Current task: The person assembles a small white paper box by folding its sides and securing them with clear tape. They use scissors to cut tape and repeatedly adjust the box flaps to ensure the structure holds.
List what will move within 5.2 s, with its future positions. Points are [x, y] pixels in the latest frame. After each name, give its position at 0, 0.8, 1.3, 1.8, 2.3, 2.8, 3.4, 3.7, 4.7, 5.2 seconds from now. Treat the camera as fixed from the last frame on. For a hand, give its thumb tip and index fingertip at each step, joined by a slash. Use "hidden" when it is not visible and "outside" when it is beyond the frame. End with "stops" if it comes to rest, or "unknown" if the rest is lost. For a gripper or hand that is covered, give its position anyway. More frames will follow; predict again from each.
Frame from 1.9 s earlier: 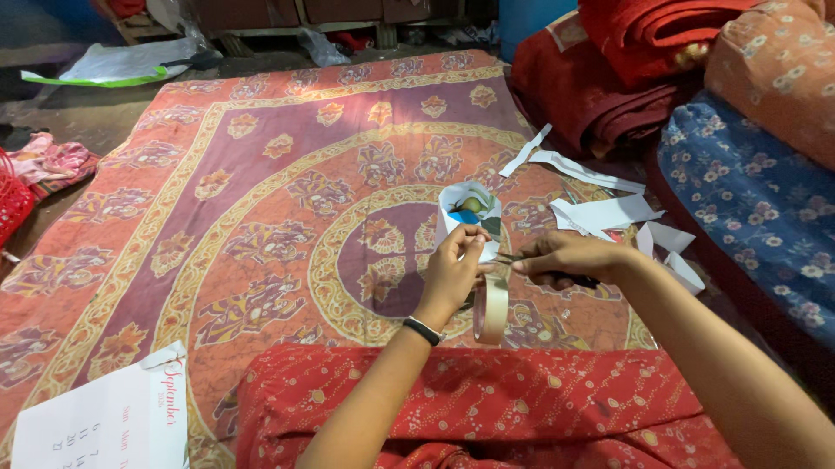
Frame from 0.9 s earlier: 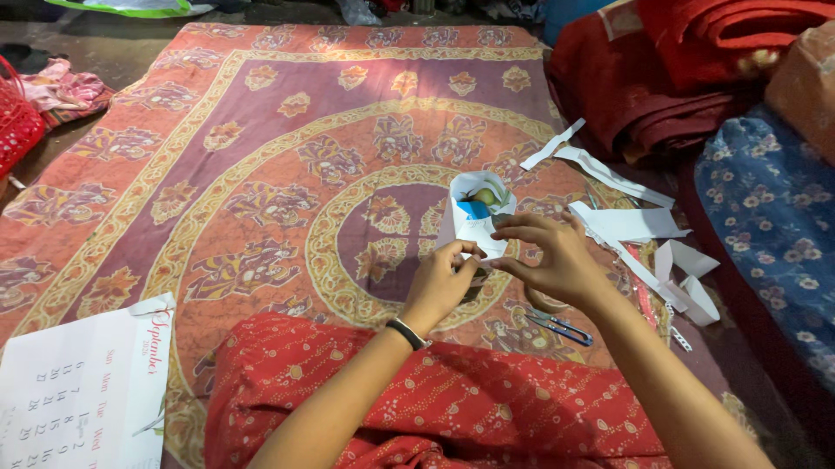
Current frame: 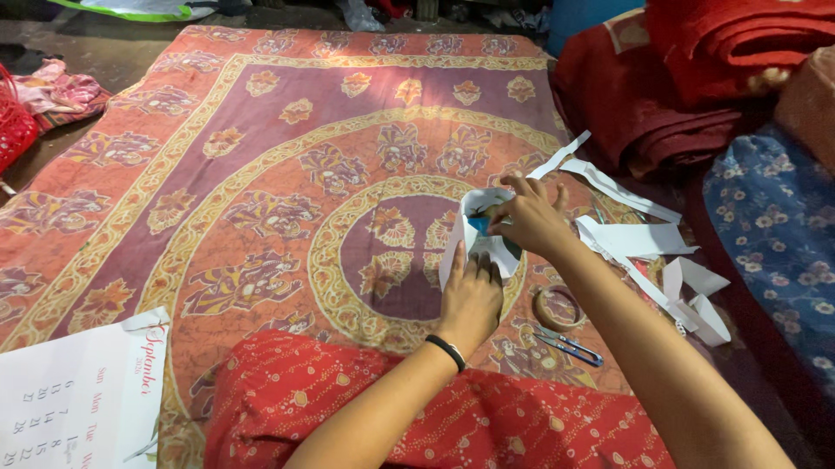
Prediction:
left hand: [490, 290]/[487, 263] [483, 296]/[481, 274] [485, 300]/[482, 279] [485, 299]/[479, 272] [486, 299]/[482, 269] [486, 286]/[482, 252] [489, 308]/[484, 263] [480, 289]/[470, 240] [478, 292]/[442, 210] [488, 283]/[427, 226]
right hand: [492, 237]/[493, 229] [485, 247]/[485, 238] [484, 253]/[484, 238] [479, 245]/[487, 213] [497, 253]/[487, 250] [493, 251]/[483, 235] [523, 251]/[509, 231] [551, 255]/[551, 239] [500, 260]/[479, 235] [560, 265]/[560, 253]

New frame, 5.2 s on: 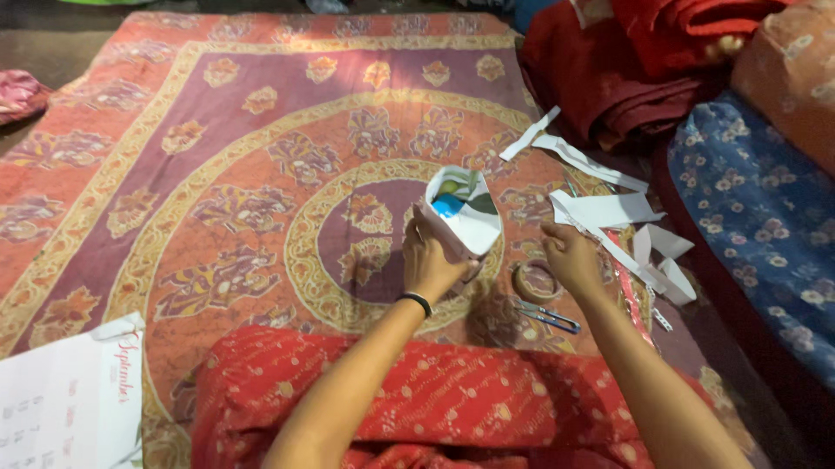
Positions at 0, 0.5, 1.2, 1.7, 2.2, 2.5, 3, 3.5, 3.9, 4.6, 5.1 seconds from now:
roll of clear tape: [536, 281] [536, 284] [540, 273] [554, 222] [556, 238] [513, 266] [498, 273] [507, 300] [475, 310] [453, 314] [464, 317]
small blue-handled scissors: [548, 317] [548, 317] [548, 317] [548, 317] [548, 317] [548, 317] [548, 317] [548, 317] [548, 317] [557, 247] [519, 275]
left hand: [476, 262]/[412, 208] [487, 327]/[462, 319] [535, 282]/[529, 275] [564, 221]/[565, 215] [564, 262]/[576, 249] [513, 291]/[529, 277] [468, 240]/[464, 200] [521, 254]/[525, 247] [507, 246]/[501, 250] [472, 242]/[464, 245] [477, 249]/[470, 251]
right hand: [544, 242]/[544, 230] [534, 317]/[538, 304] [549, 283]/[557, 281] [585, 247]/[589, 235] [585, 227]/[585, 214] [545, 212]/[538, 216] [521, 237]/[525, 231] [538, 259]/[541, 255] [532, 288]/[542, 272] [558, 257]/[543, 245] [505, 271]/[517, 293]

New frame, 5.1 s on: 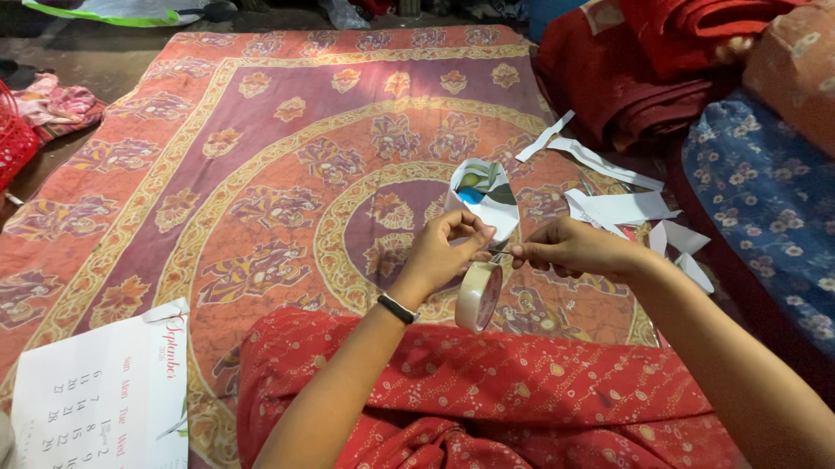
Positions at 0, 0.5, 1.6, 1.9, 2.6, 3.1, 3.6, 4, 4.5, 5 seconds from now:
white paper box with leaf print: [481, 205] [481, 205] [481, 205] [481, 205] [479, 215] [484, 225] [484, 243] [505, 242] [512, 236] [507, 231]
roll of clear tape: [479, 296] [479, 302] [564, 277] [561, 275] [556, 270] stops
small blue-handled scissors: [528, 257] [525, 259] [562, 310] [548, 317] stops
left hand: [489, 233]/[483, 236] [488, 227]/[482, 234] [482, 232]/[493, 239] [488, 256]/[485, 256] [479, 258]/[460, 212] [468, 261]/[445, 209] [464, 250]/[435, 233] [497, 237]/[466, 207] [496, 240]/[476, 214] [491, 229]/[473, 198]
right hand: [516, 253]/[528, 275] [508, 254]/[524, 277] [551, 269]/[569, 247] [505, 245]/[489, 267] [529, 240]/[522, 247] [484, 241]/[553, 216] [493, 237]/[551, 190] [509, 235]/[568, 213] [504, 228]/[574, 206] [507, 222]/[578, 206]

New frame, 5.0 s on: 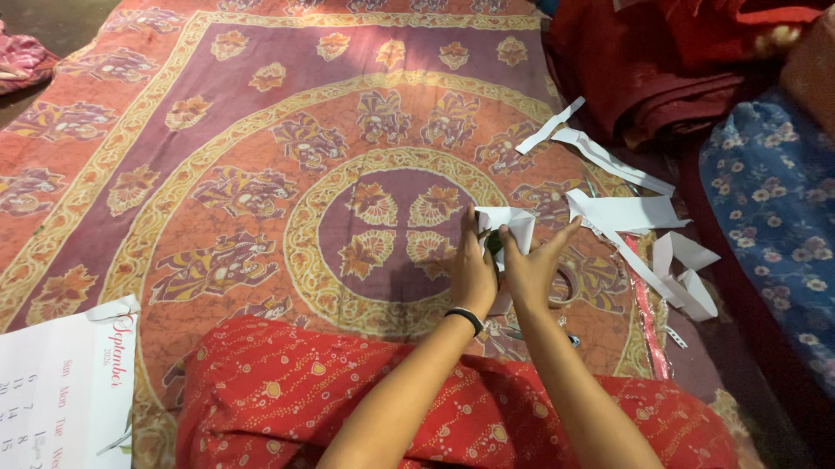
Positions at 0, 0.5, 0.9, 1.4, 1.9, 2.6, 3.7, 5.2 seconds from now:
white paper box with leaf print: [504, 237] [511, 237] [515, 239] [512, 242] [503, 236] [514, 223] [520, 224] [502, 248]
left hand: [485, 240]/[467, 203] [493, 231]/[473, 211] [531, 289]/[533, 234] [528, 295]/[533, 249] [504, 262]/[519, 230] [483, 247]/[501, 249] [484, 242]/[496, 243] [512, 243]/[509, 229]
right hand: [504, 232]/[589, 222] [518, 226]/[589, 211] [534, 226]/[601, 212] [554, 240]/[609, 174] [538, 250]/[592, 179] [545, 247]/[539, 242] [513, 248]/[520, 237] [505, 276]/[516, 242]

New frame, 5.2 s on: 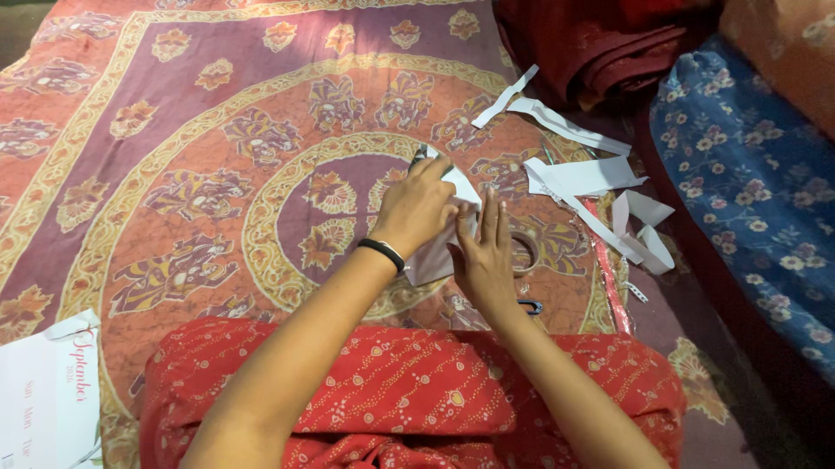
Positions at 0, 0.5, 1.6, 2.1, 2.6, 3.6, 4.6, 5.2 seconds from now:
white paper box with leaf print: [441, 219] [439, 218] [417, 231] stops
roll of clear tape: [519, 251] [510, 257] [389, 301] [417, 332] [445, 304] [428, 355] [426, 300] [441, 306]
small blue-handled scissors: [527, 307] [527, 307] [527, 307] [527, 307] [527, 307] [527, 307] [509, 269] [500, 277]
left hand: [453, 213]/[448, 201] [467, 228]/[475, 193] [385, 369]/[392, 343] [334, 457]/[356, 415] [363, 335]/[361, 275] [393, 286]/[401, 286] [397, 246]/[406, 242] [422, 250]/[426, 249]
right hand: [453, 247]/[456, 212] [510, 280]/[513, 265] [395, 290]/[393, 267] [468, 222]/[464, 217] [397, 299]/[396, 286] [471, 278]/[470, 279] [500, 266]/[484, 265] [445, 290]/[487, 309]

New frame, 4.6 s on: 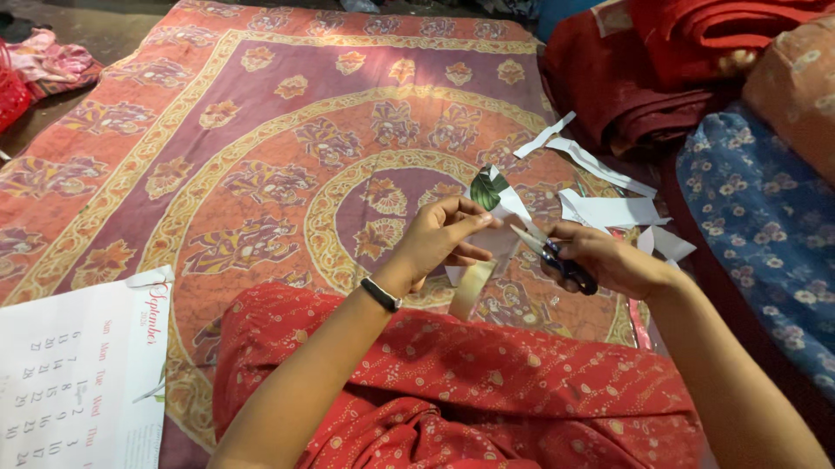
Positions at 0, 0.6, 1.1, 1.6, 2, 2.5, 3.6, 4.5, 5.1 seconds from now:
roll of clear tape: [471, 289] [481, 298] [480, 289] [480, 308] [498, 306] stops
small blue-handled scissors: [557, 261] [548, 267] [555, 270] [572, 286] [542, 308] stops
left hand: [481, 217]/[485, 217] [501, 222]/[501, 225] [501, 212]/[503, 218] [519, 204]/[520, 210] [515, 219]/[518, 216] [509, 250]/[508, 240] [484, 219]/[482, 186] [489, 225]/[486, 209] [491, 226]/[486, 213]
right hand: [560, 247]/[542, 248] [516, 257]/[548, 279] [518, 249]/[555, 273] [538, 273]/[535, 285] [559, 239]/[537, 249] [531, 241]/[510, 251] [549, 222]/[539, 222] [503, 219]/[505, 222] [503, 232]/[511, 239]

